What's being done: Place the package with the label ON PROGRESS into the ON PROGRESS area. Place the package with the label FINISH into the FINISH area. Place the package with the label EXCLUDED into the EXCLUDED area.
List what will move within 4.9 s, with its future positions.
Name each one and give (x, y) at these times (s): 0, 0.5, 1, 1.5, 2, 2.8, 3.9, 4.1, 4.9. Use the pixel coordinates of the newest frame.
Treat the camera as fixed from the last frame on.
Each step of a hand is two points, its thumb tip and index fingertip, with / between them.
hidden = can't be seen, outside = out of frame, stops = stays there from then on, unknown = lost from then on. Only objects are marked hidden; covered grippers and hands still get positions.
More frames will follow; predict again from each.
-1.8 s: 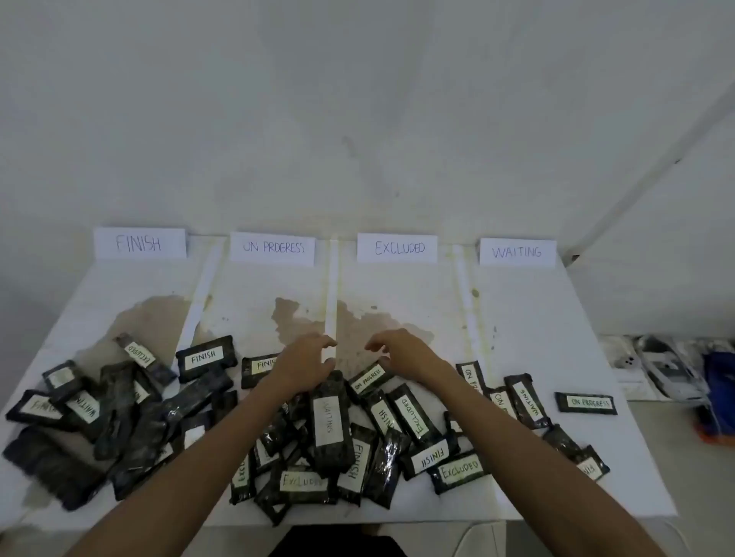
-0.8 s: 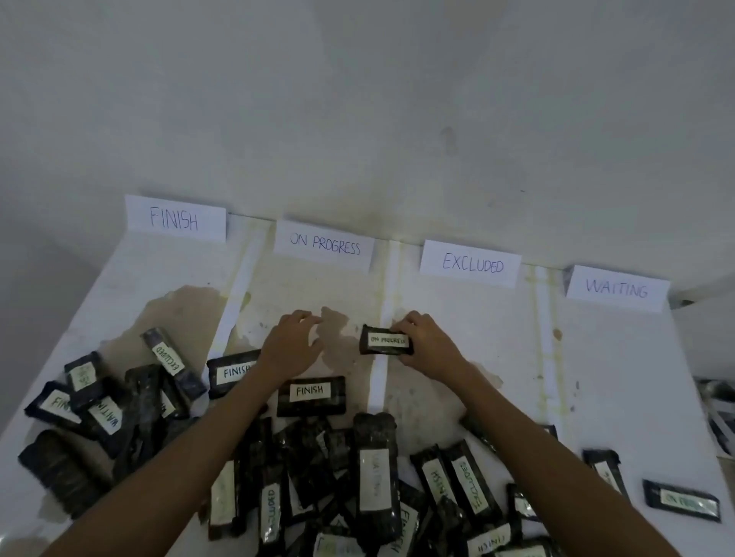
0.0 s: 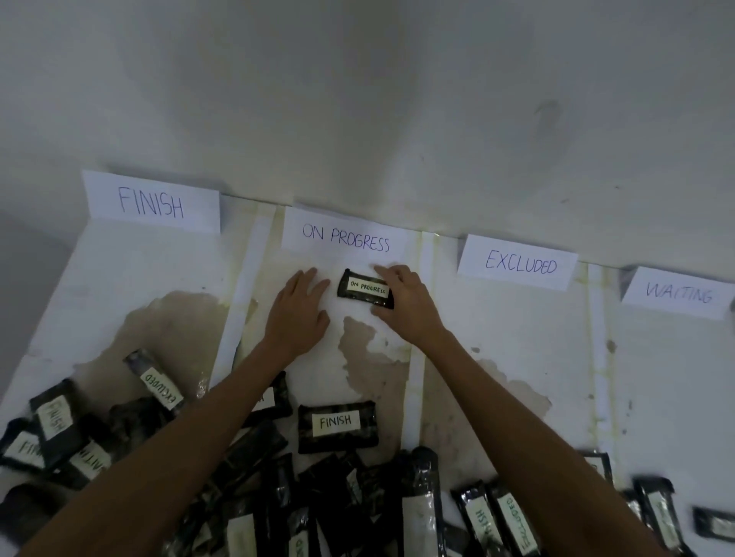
black FINISH package: (338, 426) (333, 428) (298, 370) (183, 262) (178, 260) (188, 258) stops
thin black EXCLUDED package: (161, 387) (161, 387) (161, 387) (161, 387) (161, 387) (224, 363) (472, 314) (475, 300) (466, 296)
left hand: (323, 317)/(322, 288) (305, 382)/(307, 347) (247, 338)/(246, 307) (148, 297)/(125, 272) (141, 321)/(119, 306) (221, 383)/(212, 361) (458, 316)/(465, 302) (459, 303)/(466, 287) (493, 446)/(496, 419)
right hand: (373, 311)/(376, 268) (352, 445)/(337, 401) (318, 401)/(305, 349) (194, 286)/(193, 243) (193, 288)/(192, 249) (301, 377)/(298, 352) (498, 373)/(498, 352) (500, 370)/(498, 347) (530, 482)/(527, 441)

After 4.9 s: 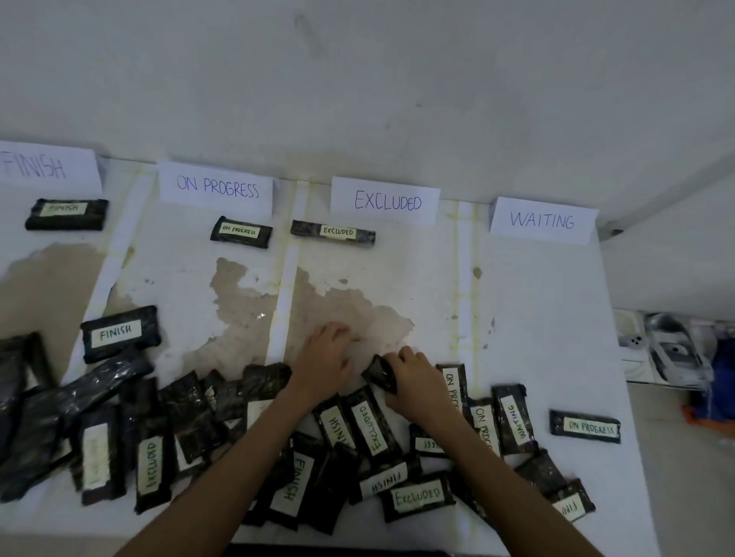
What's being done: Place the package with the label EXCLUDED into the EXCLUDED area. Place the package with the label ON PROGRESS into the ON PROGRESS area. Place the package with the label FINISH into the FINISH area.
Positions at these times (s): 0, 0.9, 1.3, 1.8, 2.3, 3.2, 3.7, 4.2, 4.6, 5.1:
black EXCLUDED package: (387, 378) (424, 342) (417, 274) (406, 248) (415, 250) stops
black ON PROGRESS package: (452, 389) (452, 389) (452, 389) (452, 389) (452, 389) (302, 293) (239, 266) stops
wide black FINISH package: (121, 333) (121, 333) (121, 333) (121, 333) (121, 333) (121, 333) (121, 333) (122, 332) (120, 322) outside
left hand: (348, 360)/(356, 337) (420, 377)/(409, 346) (398, 318)/(399, 290) (369, 290)/(366, 264) (381, 353)/(387, 322) (249, 336)/(253, 303) (192, 311)/(198, 285) (109, 334)/(106, 312) (55, 311)/(61, 294) outside
right hand: (386, 391)/(387, 356) (409, 338)/(431, 330) (405, 289)/(416, 275) (418, 261)/(412, 234) (441, 349)/(453, 327) (305, 313)/(301, 286) (249, 281)/(242, 263) (143, 340)/(120, 313) (143, 347)/(119, 316) (1, 242)/outside

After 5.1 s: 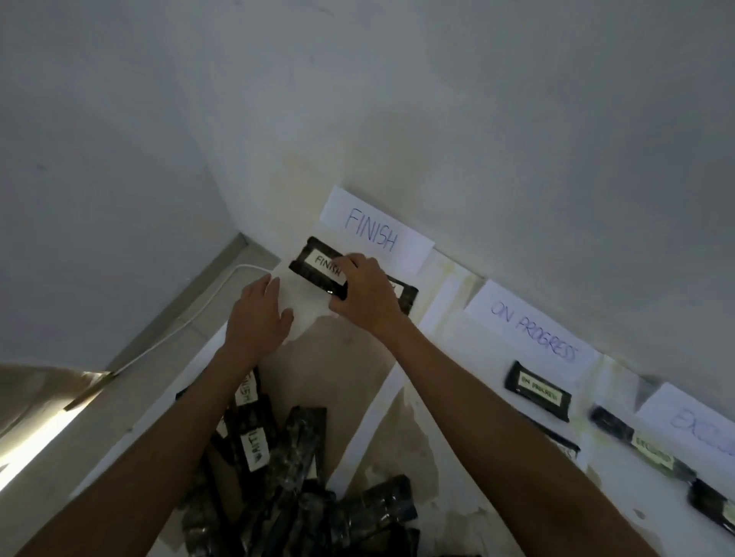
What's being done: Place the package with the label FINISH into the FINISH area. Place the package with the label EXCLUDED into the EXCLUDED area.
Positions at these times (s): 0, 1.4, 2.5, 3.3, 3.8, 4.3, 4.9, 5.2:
slim black FINISH package: (245, 390) (276, 371) (367, 324) stops
large black EXCLUDED package: (293, 465) (293, 465) (293, 465) (311, 482) (380, 544) (560, 520) outside outside
left hand: (289, 311)/(272, 280) (264, 359)/(246, 345) (325, 462)/(280, 412) (311, 465)/(319, 446) (407, 533)/(418, 510) (521, 494)/(527, 453) outside/(670, 533) outside/(682, 529)
right hand: (334, 303)/(339, 267) (318, 378)/(321, 353) (370, 413)/(376, 377) (371, 485)/(368, 431) (429, 553)/(407, 499) outside/(592, 516) outside outside

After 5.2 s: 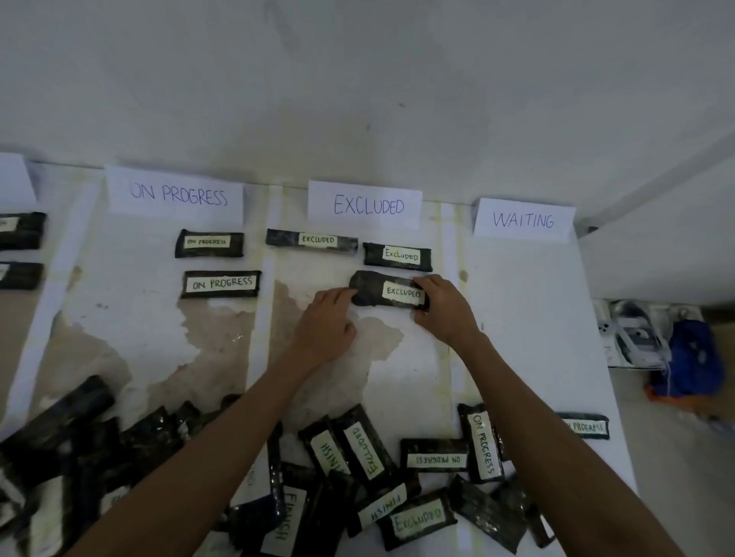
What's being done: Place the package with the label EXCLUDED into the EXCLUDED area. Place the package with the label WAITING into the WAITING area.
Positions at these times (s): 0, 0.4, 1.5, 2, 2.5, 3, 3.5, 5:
large black WAITING package: (255, 477) (255, 477) (283, 417) (441, 350) (538, 290) (556, 268) stops
small black WAITING package: (510, 424) (510, 424) (510, 424) (510, 424) (510, 424) (510, 424) (510, 424) (499, 311)
left hand: (348, 321)/(351, 286) (299, 358)/(304, 328) (260, 441)/(248, 401) (375, 370)/(373, 327) (501, 316)/(507, 286) (502, 300)/(506, 270) (493, 342)/(497, 312) (498, 335)/(495, 298)
right hand: (419, 313)/(416, 282) (384, 343)/(383, 310) (267, 466)/(296, 389) (456, 388)/(453, 330) (562, 317)/(545, 276) (570, 290)/(553, 253) (563, 314)/(557, 281) (549, 342)/(551, 334)

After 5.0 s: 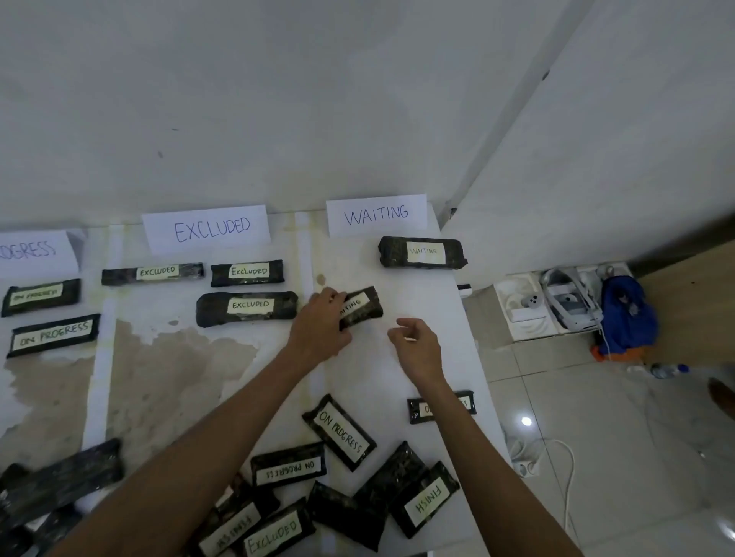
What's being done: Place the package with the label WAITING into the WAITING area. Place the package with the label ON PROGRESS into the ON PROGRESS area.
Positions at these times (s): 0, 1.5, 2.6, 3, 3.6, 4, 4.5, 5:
small black WAITING package: (354, 307) (348, 264) stops
long black ON PROGRESS package: (442, 407) (417, 393) (112, 395) (4, 361) outside stops
left hand: (347, 331)/(342, 295) (342, 390)/(348, 365) (37, 434)/(33, 392) outside outside outside outside outside
right hand: (391, 329)/(397, 321) (431, 417)/(421, 386) (118, 413)/(108, 384) (4, 380)/(3, 349) outside outside outside outside

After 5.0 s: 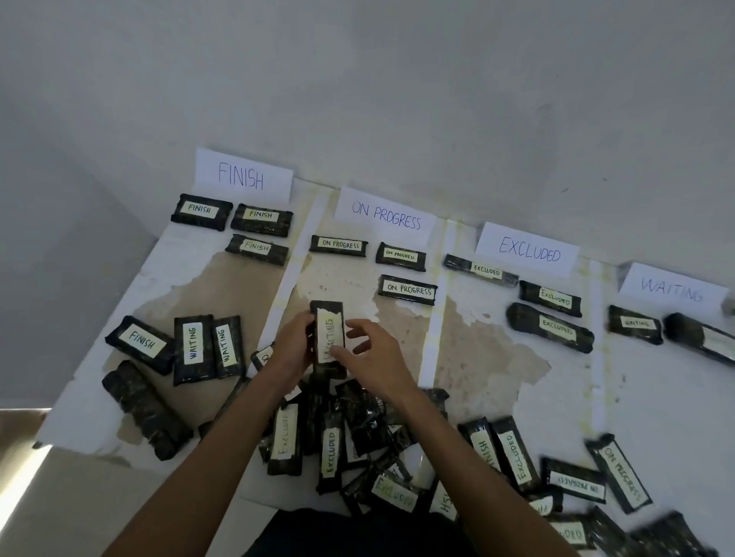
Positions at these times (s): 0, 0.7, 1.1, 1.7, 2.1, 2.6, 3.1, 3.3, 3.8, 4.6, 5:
black WAITING package: (328, 338) (418, 392) (541, 407) (636, 365) stops
wide black ON PROGRESS package: (620, 472) (620, 472) (620, 472) (620, 472) (620, 472) (613, 465) (569, 426) (521, 395) (384, 305) (336, 277) (336, 277)
black ON PROGRESS package with broad label: (286, 380) (286, 380) (286, 380) (286, 380) (286, 380) (286, 380) (286, 380) (286, 380) (286, 380) (286, 380) (273, 363)
left hand: (312, 316)/(331, 315) (428, 364)/(442, 359) (539, 358)/(534, 340) (602, 398)/(606, 375) (600, 404)/(597, 381) (572, 437)/(564, 407) (518, 412)/(517, 382) (474, 395)/(472, 365) (343, 338)/(339, 311) (279, 327)/(281, 310) (265, 362)/(264, 340)
right hand: (333, 345)/(345, 318) (445, 397)/(427, 352) (564, 433)/(560, 384) (655, 392)/(661, 361) (656, 394)/(668, 359) (621, 500)/(621, 448) (585, 461)/(577, 415) (534, 428)/(527, 385) (396, 330)/(390, 297) (322, 323)/(318, 302) (270, 391)/(288, 362)

